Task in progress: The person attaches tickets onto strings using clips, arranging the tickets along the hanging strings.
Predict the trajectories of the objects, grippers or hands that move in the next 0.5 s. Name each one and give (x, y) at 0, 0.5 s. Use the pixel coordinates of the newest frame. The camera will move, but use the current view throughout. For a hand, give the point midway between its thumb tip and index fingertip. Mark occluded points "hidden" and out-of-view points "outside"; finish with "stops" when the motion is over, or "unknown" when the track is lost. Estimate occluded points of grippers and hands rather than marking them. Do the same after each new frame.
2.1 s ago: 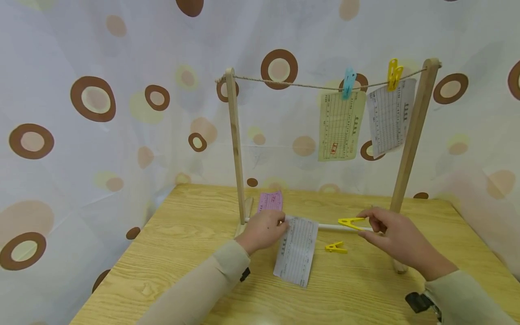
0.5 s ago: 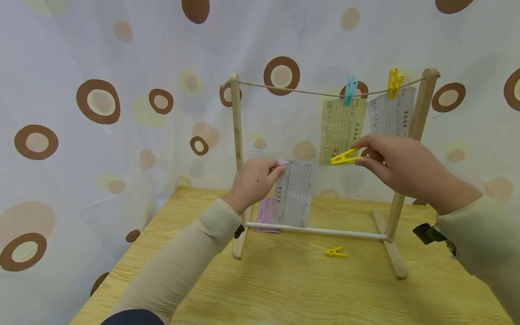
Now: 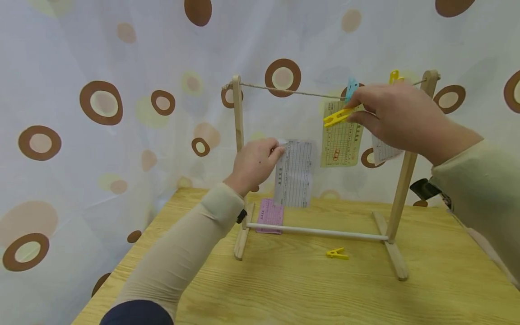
white paper ticket: (294, 173) (297, 148)
yellow clothespin: (338, 117) (324, 90)
left hand: (286, 154) (291, 129)
right hand: (352, 118) (337, 87)

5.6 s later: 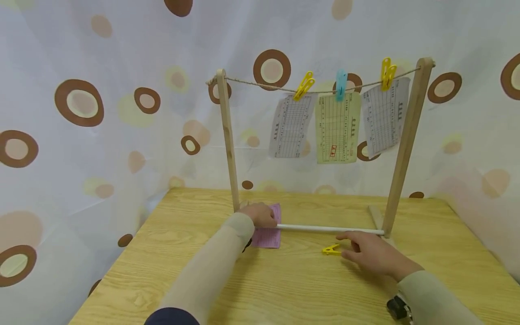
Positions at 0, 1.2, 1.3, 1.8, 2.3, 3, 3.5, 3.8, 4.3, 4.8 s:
pink paper ticket: (269, 229) (280, 263) (282, 267) (280, 270) (280, 270) (280, 269) (282, 266) (281, 262) (282, 259) (284, 254)
yellow clothespin: (332, 250) (332, 250) (332, 250) (332, 250) (332, 250) (332, 250) (333, 250) (333, 250) (338, 246) (338, 239)
left hand: (279, 222) (286, 262) (288, 263) (284, 251) (276, 242) (274, 244) (271, 245) (270, 241) (271, 233) (274, 227)

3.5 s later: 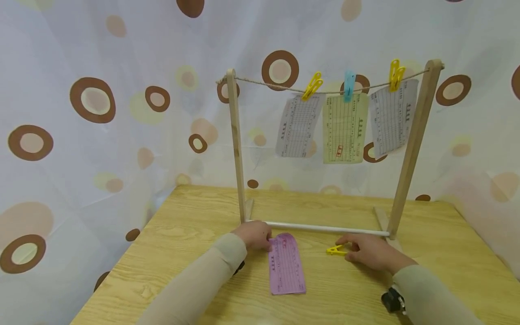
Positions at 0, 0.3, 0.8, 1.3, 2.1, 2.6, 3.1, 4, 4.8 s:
pink paper ticket: (286, 265) (286, 260) (287, 257) (288, 253) (281, 229) (276, 219) (269, 196) (256, 149) (259, 123)
yellow clothespin: (337, 250) (338, 250) (343, 246) (343, 239) (338, 225) (337, 211) (332, 174) (298, 102) (276, 82)
left hand: (275, 243) (275, 239) (276, 232) (279, 226) (273, 213) (269, 202) (260, 179) (246, 133) (251, 108)
right hand: (341, 247) (342, 248) (346, 241) (345, 235) (342, 222) (342, 208) (338, 173) (308, 104) (288, 79)

